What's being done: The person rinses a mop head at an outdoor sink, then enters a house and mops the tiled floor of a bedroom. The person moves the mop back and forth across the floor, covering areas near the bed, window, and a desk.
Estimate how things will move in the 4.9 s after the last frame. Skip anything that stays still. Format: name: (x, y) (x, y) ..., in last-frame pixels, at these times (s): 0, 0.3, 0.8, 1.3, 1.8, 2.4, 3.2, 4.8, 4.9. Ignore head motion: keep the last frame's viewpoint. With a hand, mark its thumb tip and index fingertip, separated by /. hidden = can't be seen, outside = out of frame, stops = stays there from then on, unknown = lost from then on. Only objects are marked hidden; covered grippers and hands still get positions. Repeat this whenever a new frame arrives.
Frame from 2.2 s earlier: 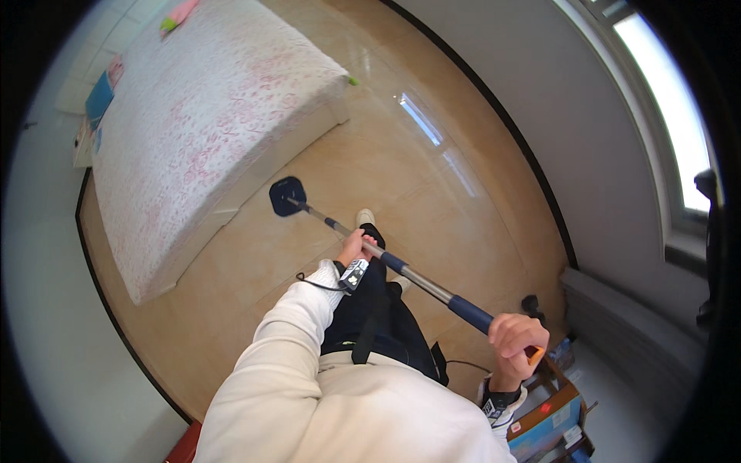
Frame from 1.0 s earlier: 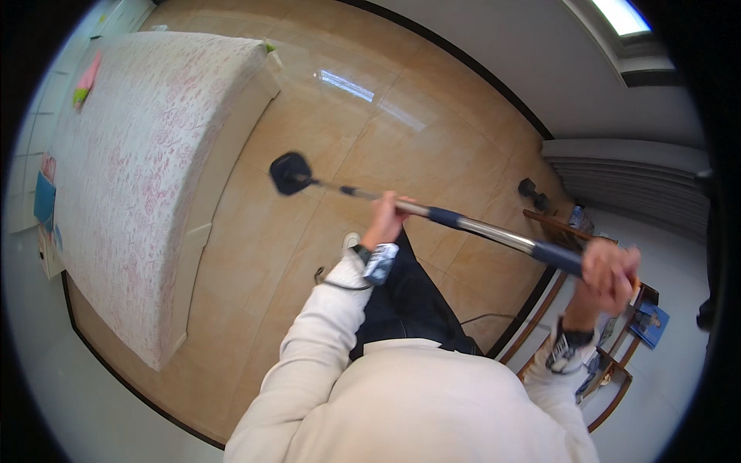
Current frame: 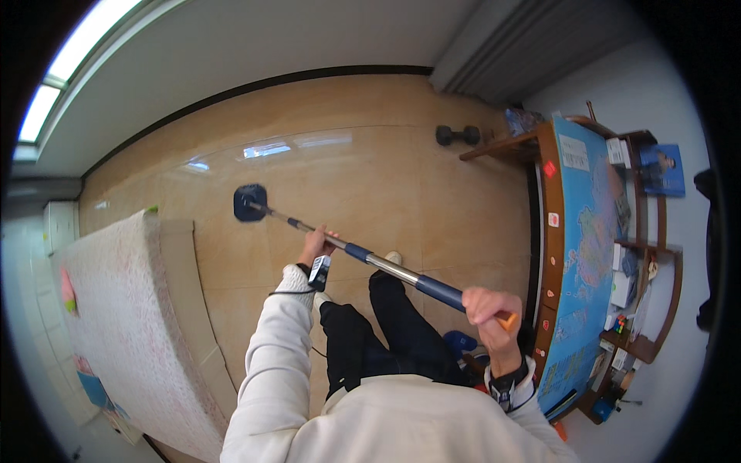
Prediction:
flat mop with blue head and metal pole: (353, 250) (486, 273) (503, 309) (323, 354) (365, 317) (509, 300) (416, 149) (571, 57) (570, 60)
gray pleated curtain: (521, 49) (521, 49) (521, 49) (521, 49) (521, 49) (521, 49) (521, 49) outside outside
left hand: (326, 225)/(329, 230) (471, 253)/(473, 260) (492, 286)/(493, 293) (305, 333)/(308, 334) (333, 297)/(330, 303) (500, 290)/(496, 294) (390, 155)/(389, 160) (585, 68)/(584, 68) (585, 66)/(585, 66)
right hand: (481, 318)/(484, 326) (577, 397)/(579, 397) (609, 422)/(606, 426) (398, 374)/(395, 372) (476, 343)/(475, 349) (567, 435)/(566, 435) (563, 214)/(561, 215) (632, 64)/(628, 69) (633, 64)/(626, 68)

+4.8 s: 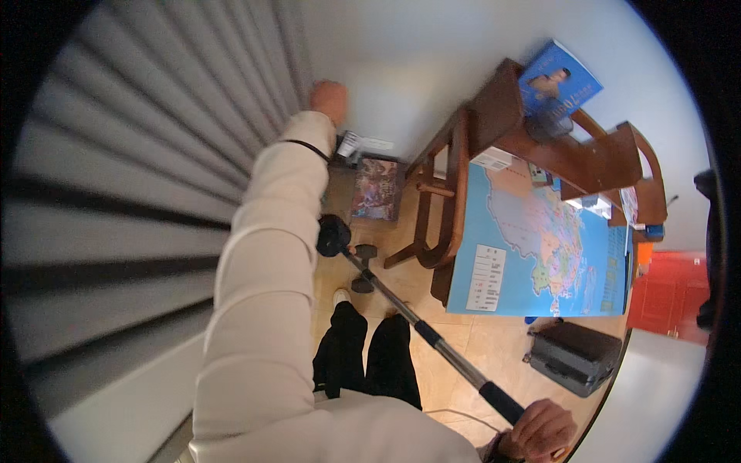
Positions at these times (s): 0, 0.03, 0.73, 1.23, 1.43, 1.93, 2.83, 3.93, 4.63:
flat mop with blue head and metal pole: (419, 325) (421, 324) (430, 328) (441, 327) (457, 335) (500, 358) (441, 321) (389, 301) (352, 272)
gray pleated curtain: (150, 185) (153, 180) (158, 155) (143, 197) (130, 248) (85, 403) hidden hidden hidden
left hand: (336, 101)/(334, 98) (330, 95)/(327, 90) (288, 118)/(286, 112) (280, 200)/(268, 191) (279, 251)/(266, 244) (274, 350)/(265, 345) (228, 412)/(227, 412) (387, 267)/(400, 281) (358, 225)/(359, 233)
right hand: (543, 452)/(539, 449) (544, 455)/(537, 453) (549, 447)/(542, 450) (565, 427)/(558, 433) (567, 417)/(562, 421) (571, 415)/(570, 403) (585, 410)/(580, 408) (609, 452)/(580, 458) outside/(441, 462)

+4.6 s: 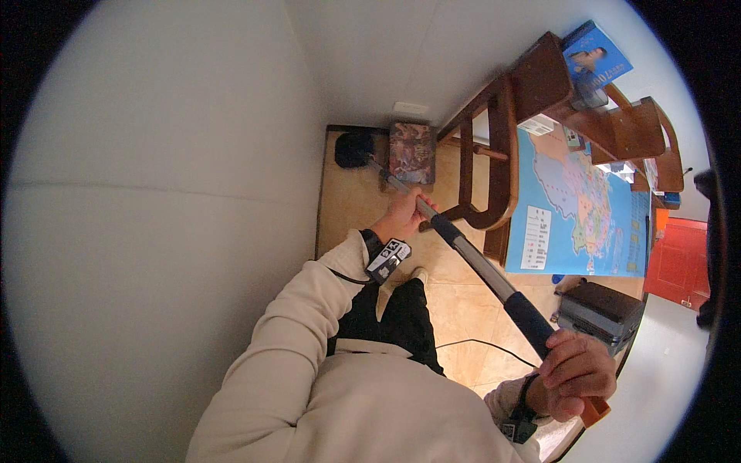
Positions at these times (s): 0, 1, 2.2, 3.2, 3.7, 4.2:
flat mop with blue head and metal pole: (445, 229) (462, 317) (455, 287) (461, 298) (470, 362) (474, 404)
left hand: (419, 187)/(421, 195) (434, 279)/(434, 286) (432, 245)/(432, 254) (435, 249)/(434, 257) (446, 317)/(444, 324) (452, 364)/(449, 370)
right hand: (565, 407)/(570, 388) (582, 442)/(573, 443) (523, 424)/(523, 427) (525, 440)/(521, 435) outside outside

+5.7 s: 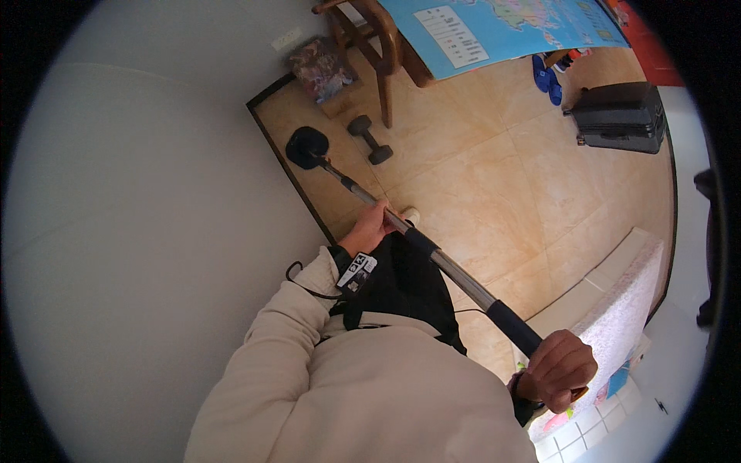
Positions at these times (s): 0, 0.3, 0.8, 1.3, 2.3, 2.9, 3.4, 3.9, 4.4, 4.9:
flat mop with blue head and metal pole: (418, 241) (426, 244) (457, 275) (544, 216) (549, 306) (483, 263) (435, 249) (459, 252) (505, 268) (530, 273)
gray pleated curtain: hidden hidden hidden (190, 336) (190, 336) (190, 336) (189, 222) (212, 144) stops
left hand: (388, 199)/(394, 209) (394, 211)/(400, 222) (424, 240)/(423, 253) (506, 188)/(501, 202) (521, 253)/(525, 269) (274, 425)/(274, 434) (125, 202)/(109, 207) (430, 249)/(431, 261) (473, 203)/(471, 208) (471, 208)/(472, 214)
right hand: (555, 395)/(555, 389) (567, 390)/(565, 386) (562, 455)/(561, 445) unknown

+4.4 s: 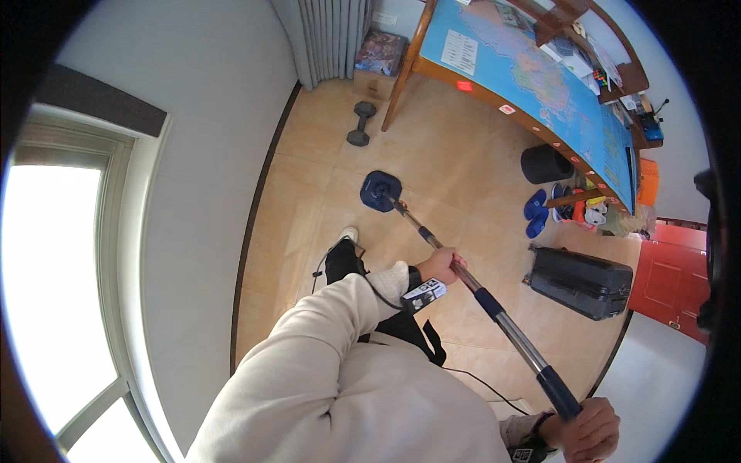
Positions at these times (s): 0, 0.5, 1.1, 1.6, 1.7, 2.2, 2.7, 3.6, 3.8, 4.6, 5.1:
flat mop with blue head and metal pole: (480, 294) (504, 306) (419, 206) (527, 294) (545, 303) (537, 290) (471, 240) (576, 271) (574, 279) (551, 277) (594, 287)
left hand: (456, 251)/(452, 253) (460, 248)/(459, 251) (379, 176)/(382, 181) (488, 259)/(490, 263) (509, 266)/(511, 270) (486, 256)/(489, 260) (404, 224)/(406, 228) (541, 244)/(543, 249) (534, 250)/(537, 256) (498, 261)/(498, 262) (563, 262)/(564, 267)
right hand: outside/(584, 454) (616, 450)/(610, 441) (518, 298)/(525, 297) (614, 377)/(612, 378) (617, 389)/(614, 390) (634, 366)/(633, 359) (593, 291)/(599, 286) (651, 356)/(648, 359) (660, 362)/(654, 360) (639, 335)/(640, 333) (657, 364)/(651, 365)

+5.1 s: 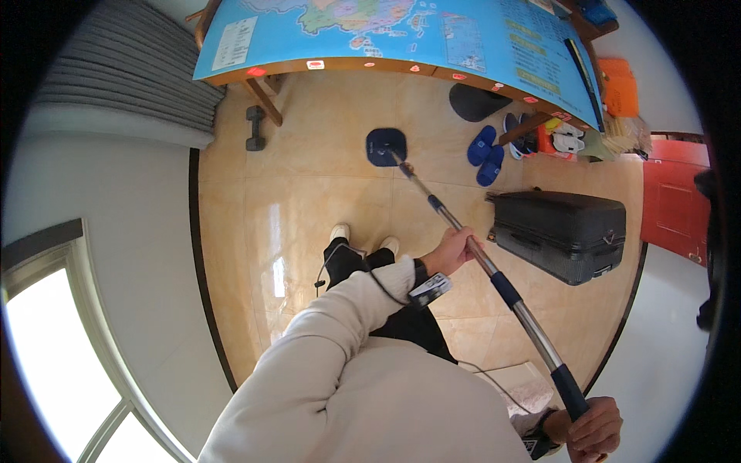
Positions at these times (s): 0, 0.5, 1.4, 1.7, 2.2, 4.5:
flat mop with blue head and metal pole: (497, 278) (389, 209) (390, 124) (370, 176) (390, 234) (393, 234)
left hand: (471, 230)/(472, 237) (355, 194)/(357, 198) (359, 112)/(359, 115) (345, 142)/(345, 144) (366, 195)/(363, 200) (378, 196)/(375, 205)
right hand: (600, 451)/(591, 445) (580, 321)/(585, 323) (509, 206)/(506, 209) (447, 275)/(455, 275) (471, 365)/(468, 367) (485, 402)/(480, 395)

